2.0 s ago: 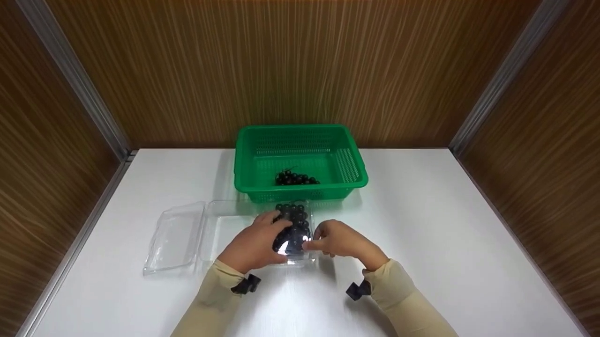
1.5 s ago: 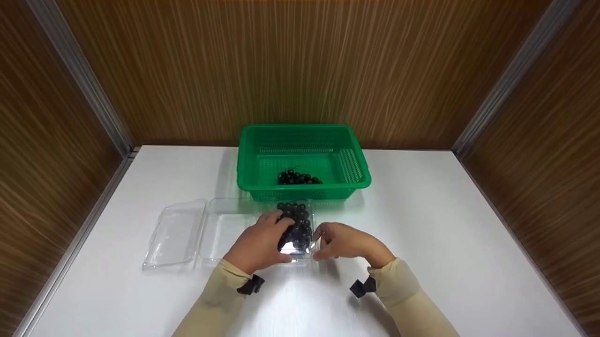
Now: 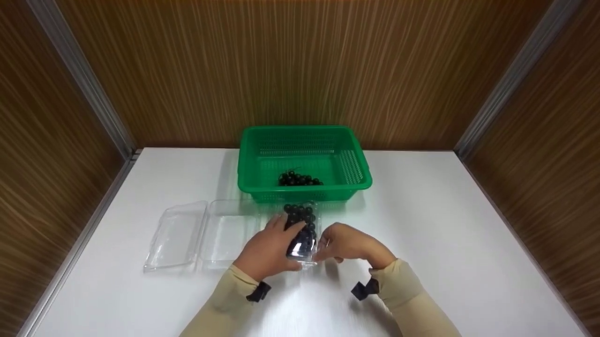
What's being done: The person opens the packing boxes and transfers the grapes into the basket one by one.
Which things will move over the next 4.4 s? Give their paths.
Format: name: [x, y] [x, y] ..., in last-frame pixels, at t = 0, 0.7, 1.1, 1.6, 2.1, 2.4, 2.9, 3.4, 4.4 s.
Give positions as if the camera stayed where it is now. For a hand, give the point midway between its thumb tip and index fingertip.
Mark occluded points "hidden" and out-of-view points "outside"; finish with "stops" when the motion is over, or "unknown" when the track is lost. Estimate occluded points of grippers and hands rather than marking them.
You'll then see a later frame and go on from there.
right hand: [323, 256] [316, 252] [319, 253] [327, 244] [329, 247] [330, 249] stops

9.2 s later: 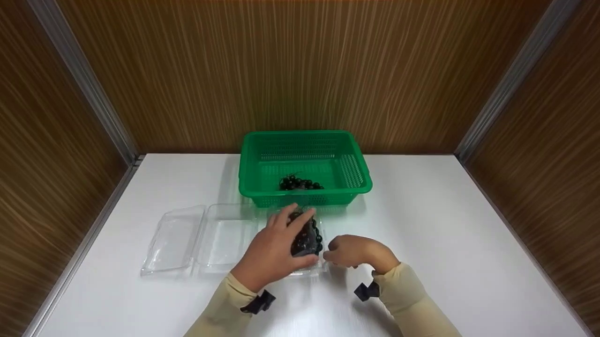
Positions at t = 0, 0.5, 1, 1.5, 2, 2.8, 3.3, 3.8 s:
clear plastic clamshell grape box: [299, 240] [296, 239] [290, 239] [284, 239] [280, 239] stops
left hand: [322, 230] [309, 224] [285, 217] [258, 215] [250, 219] [240, 220] [243, 218] [283, 233]
right hand: [337, 258] [333, 257] [335, 258] [337, 258] [335, 259] [336, 259] [336, 256] [328, 223]

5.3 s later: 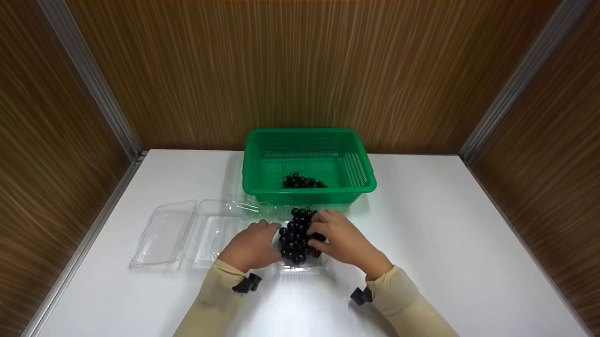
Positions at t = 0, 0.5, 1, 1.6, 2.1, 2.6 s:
right hand: [314, 238] [314, 231] [318, 232] [323, 229] [319, 226] [319, 221]

